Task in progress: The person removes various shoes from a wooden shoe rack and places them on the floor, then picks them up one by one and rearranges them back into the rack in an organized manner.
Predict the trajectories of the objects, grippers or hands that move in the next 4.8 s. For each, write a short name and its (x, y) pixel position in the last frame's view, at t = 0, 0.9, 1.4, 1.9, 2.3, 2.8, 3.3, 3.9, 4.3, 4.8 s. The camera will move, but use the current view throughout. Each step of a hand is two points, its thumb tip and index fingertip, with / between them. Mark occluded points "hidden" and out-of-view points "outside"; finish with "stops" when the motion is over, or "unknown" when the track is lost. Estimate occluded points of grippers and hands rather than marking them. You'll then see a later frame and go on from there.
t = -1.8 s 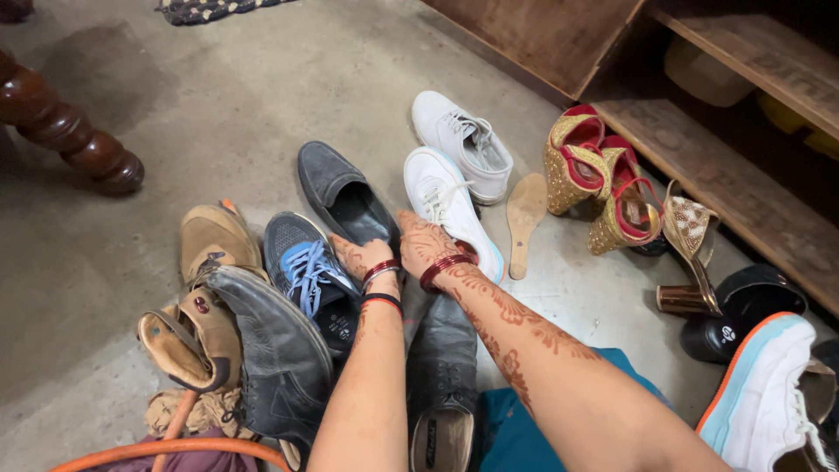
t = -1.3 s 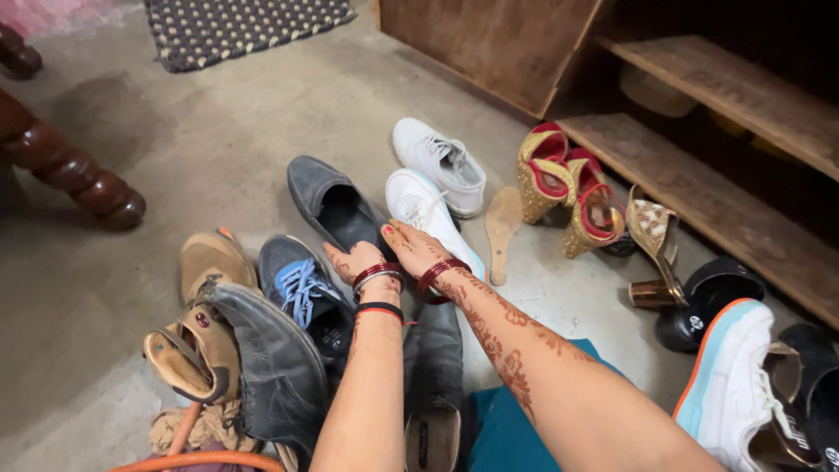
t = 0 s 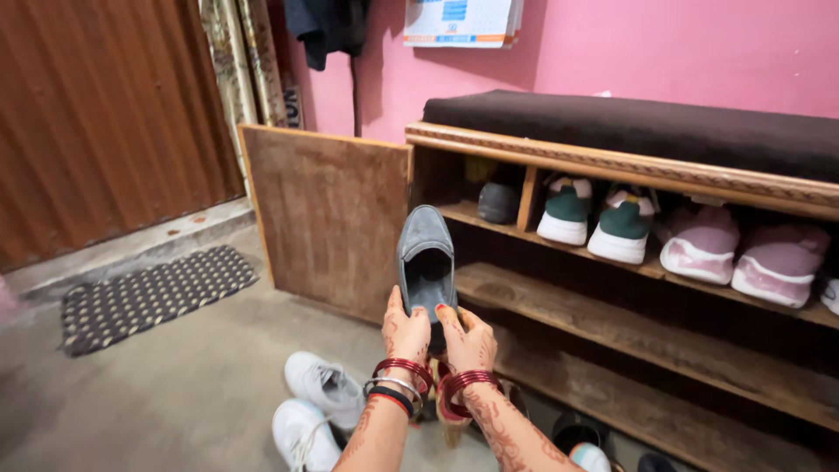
grey loafer: (426, 262) (464, 192) (462, 195) (476, 190) (470, 190) stops
left hand: (418, 305)/(393, 283) (458, 226)/(456, 206) (454, 208)/(450, 192) (462, 193)/(466, 170) (469, 211)/(445, 170) (468, 213)/(440, 184) (464, 226)/(441, 183) (522, 251)/(492, 211) (600, 289)/(562, 242) (739, 389)/(688, 329)
right hand: (443, 310)/(456, 310) (463, 206)/(484, 216) (495, 209)/(512, 177) (495, 212)/(512, 180) (496, 212)/(512, 180) (493, 218)/(527, 179) (499, 226)/(528, 182) (524, 268)/(557, 215) (603, 305)/(667, 251) (741, 402)/(828, 355)

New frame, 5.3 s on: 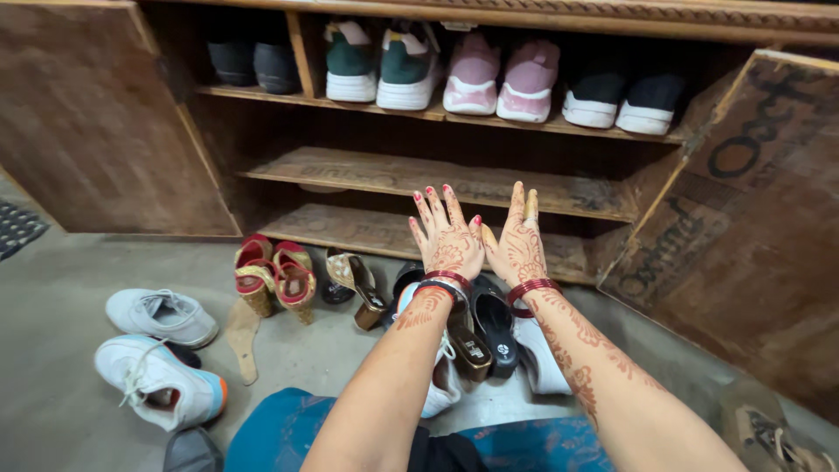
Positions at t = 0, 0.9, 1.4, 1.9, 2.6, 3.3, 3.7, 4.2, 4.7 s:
black slide sandal: (493, 328) (493, 328) (493, 328) (496, 320) (492, 300) (509, 254) (522, 215) (563, 199) (596, 189)
left hand: (479, 219)/(444, 186) (490, 310)/(476, 277) (481, 314)/(470, 288) (480, 323)/(470, 289) (484, 306)/(454, 275) (520, 272)/(479, 246) (531, 217)/(497, 200) (568, 189)/(537, 185) (582, 193)/(576, 184)
right hand: (479, 226)/(527, 179) (516, 314)/(531, 293) (507, 311)/(517, 305) (508, 306)/(515, 308) (507, 281)/(513, 287) (542, 239)/(547, 243) (559, 233)/(574, 210) (560, 225)/(598, 193) (590, 200)/(631, 175)

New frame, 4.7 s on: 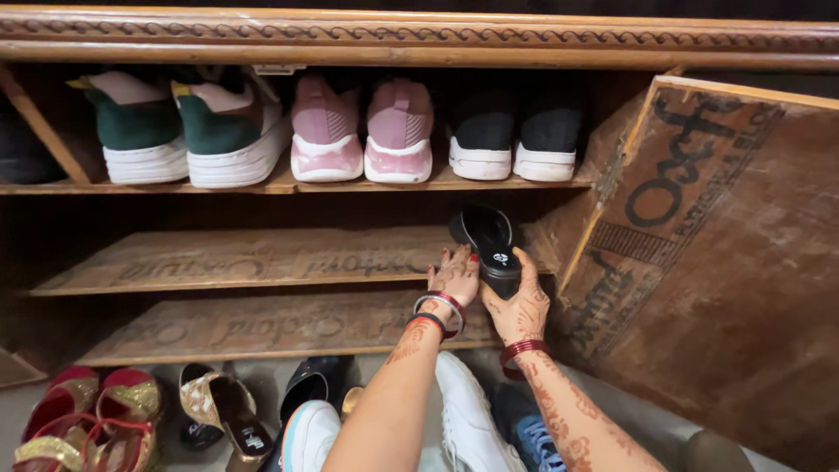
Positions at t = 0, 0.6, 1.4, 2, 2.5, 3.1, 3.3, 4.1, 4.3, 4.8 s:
black slide sandal: (490, 246) (507, 237) (516, 228) (515, 242) (512, 234) stops
black slide sandal: (309, 389) (309, 389) (309, 389) (309, 389) (309, 389) (309, 389) (309, 389) (301, 398) (298, 400) (294, 411)
left hand: (474, 260)/(467, 246) (491, 262)/(486, 244) (498, 263)/(494, 246) (472, 287)/(462, 263) (407, 342)/(377, 311) (275, 412)/(246, 387) (261, 418)/(241, 404) (265, 424)/(253, 429) (263, 437)/(250, 437) (249, 451)/(246, 451)
right hand: (480, 283)/(519, 247) (491, 267)/(533, 238) (497, 258)/(541, 233) (495, 276)/(552, 244) (412, 333)/(467, 295) (301, 412)/(340, 367) (299, 415)/(331, 373) (292, 414)/(327, 407) (287, 424)/(321, 416) (300, 431)/(314, 427)

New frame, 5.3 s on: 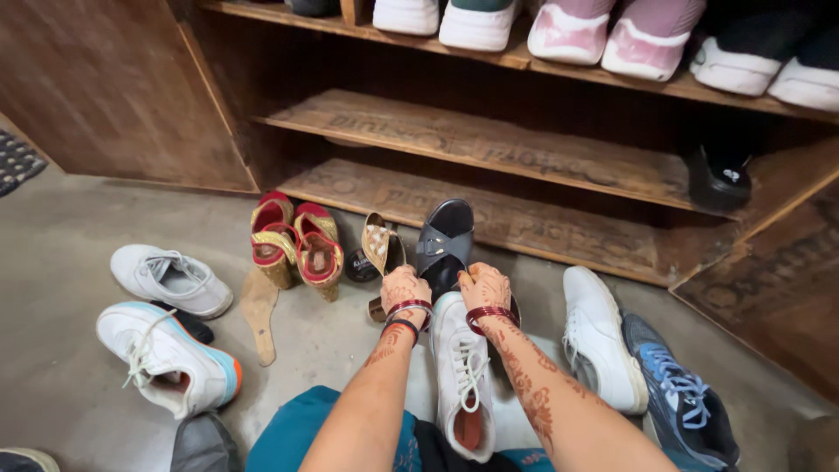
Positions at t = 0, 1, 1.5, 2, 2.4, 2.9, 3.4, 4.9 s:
black slide sandal: (443, 249) (527, 191) (629, 160) (654, 169) (677, 163) (679, 154) (699, 150) (688, 151)
left hand: (419, 279)/(416, 279) (507, 197)/(499, 197) (621, 139)/(601, 146) (647, 152)/(623, 153) (690, 156)/(665, 154) (707, 207)/(663, 148) (729, 194)/(699, 128) (710, 206)/(666, 129)
right hand: (460, 272)/(471, 272) (564, 205)/(565, 205) (616, 233)/(680, 166) (646, 222)/(706, 174) (673, 201)/(727, 169) (723, 208)/(769, 175) (744, 186)/(798, 157) (741, 183)/(789, 158)

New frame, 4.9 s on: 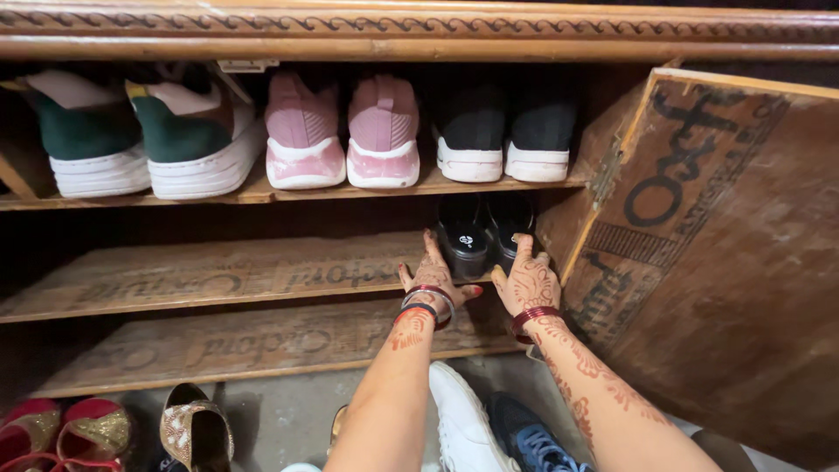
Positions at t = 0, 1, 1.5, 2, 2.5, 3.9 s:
gold block-heel sandal: (197, 430) (197, 430) (197, 430) (197, 430) (191, 436) (234, 401)
left hand: (481, 293)/(422, 229) (325, 368)/(266, 341) (171, 438)/(115, 412) outside outside (204, 463)/(208, 453)
right hand: (495, 267)/(520, 236) (328, 372)/(374, 306) (189, 434)/(234, 357) (184, 457)/(231, 397) (220, 466)/(234, 464) (238, 447)/(239, 441)

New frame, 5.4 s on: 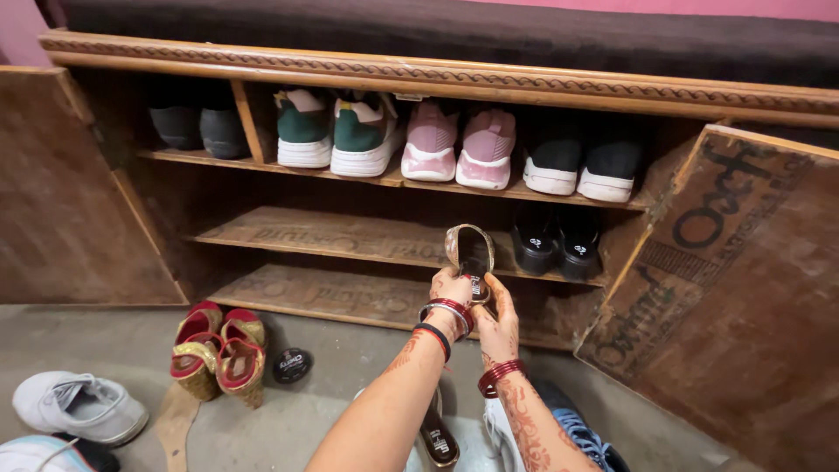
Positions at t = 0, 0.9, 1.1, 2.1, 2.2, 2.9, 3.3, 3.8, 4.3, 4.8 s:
gold block-heel sandal: (471, 262) (481, 254) (484, 250) (487, 234) stops
left hand: (466, 277)/(469, 273) (470, 252)/(468, 261) (460, 245)/(456, 254) (478, 269)/(471, 252) (477, 269)/(469, 253) (461, 271)/(458, 260) (459, 275)/(457, 266) (449, 300)/(457, 271) (430, 367)/(423, 331) (425, 407)/(395, 375)
right hand: (476, 308)/(488, 276) (475, 282)/(496, 257) (476, 272)/(498, 250) (478, 260)/(503, 244) (479, 263)/(504, 253) (480, 259)/(499, 252) (480, 262)/(501, 254) (484, 298)/(500, 272) (467, 361)/(483, 337) (449, 406)/(461, 390)

